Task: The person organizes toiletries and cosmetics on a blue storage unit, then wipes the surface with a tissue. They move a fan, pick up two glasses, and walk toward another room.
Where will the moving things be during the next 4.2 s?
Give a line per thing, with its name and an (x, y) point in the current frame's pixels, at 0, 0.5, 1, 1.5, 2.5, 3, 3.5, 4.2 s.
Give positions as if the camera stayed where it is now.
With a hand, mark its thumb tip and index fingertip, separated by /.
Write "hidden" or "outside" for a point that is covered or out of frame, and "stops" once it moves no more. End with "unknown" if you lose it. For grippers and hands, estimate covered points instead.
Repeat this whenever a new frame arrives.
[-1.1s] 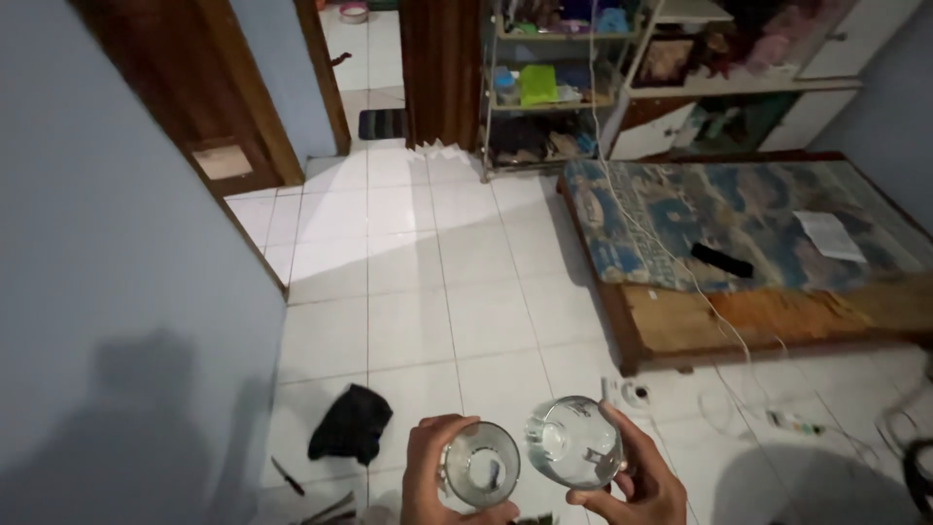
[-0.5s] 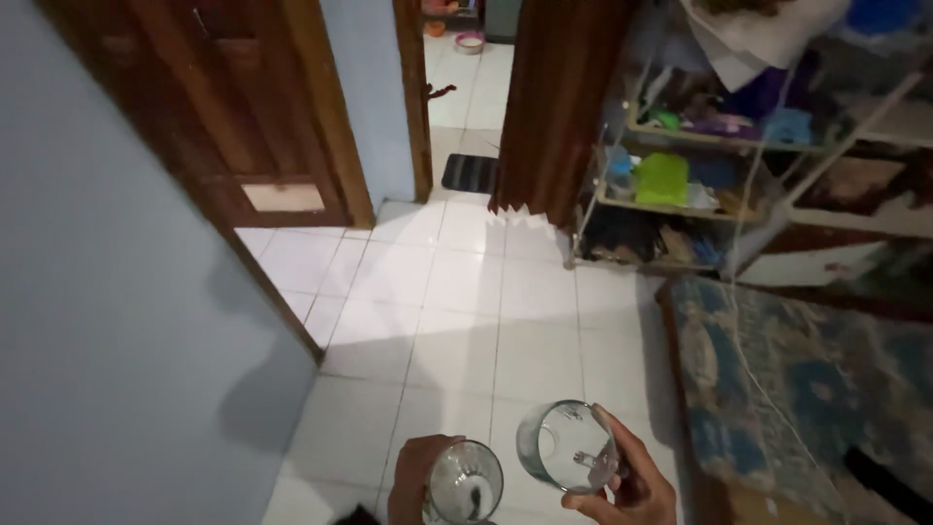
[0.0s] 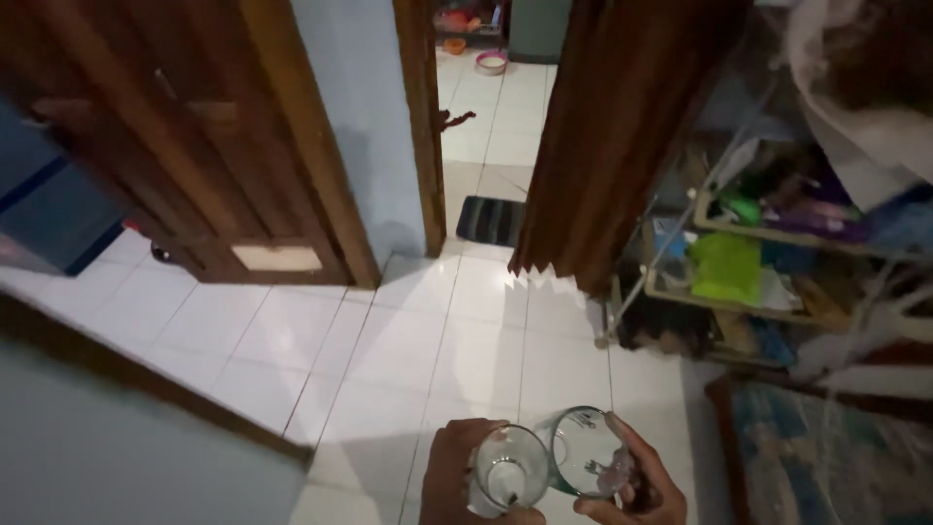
narrow clear drinking glass: (509, 468) (498, 181) (502, 55) outside outside outside outside outside
wide clear glass mug: (585, 452) (548, 193) (529, 78) (610, 4) outside outside outside outside
brown pleated door curtain: (612, 139) (612, 139) (625, 26) (583, 46) hidden hidden hidden hidden
left hand: (541, 519)/(502, 434) (528, 193)/(493, 166) (519, 62)/(500, 48) (531, 2)/outside outside outside outside outside
right hand: (572, 510)/(610, 426) (549, 215)/(566, 181) (533, 91)/(545, 69) (607, 15)/outside outside outside outside outside

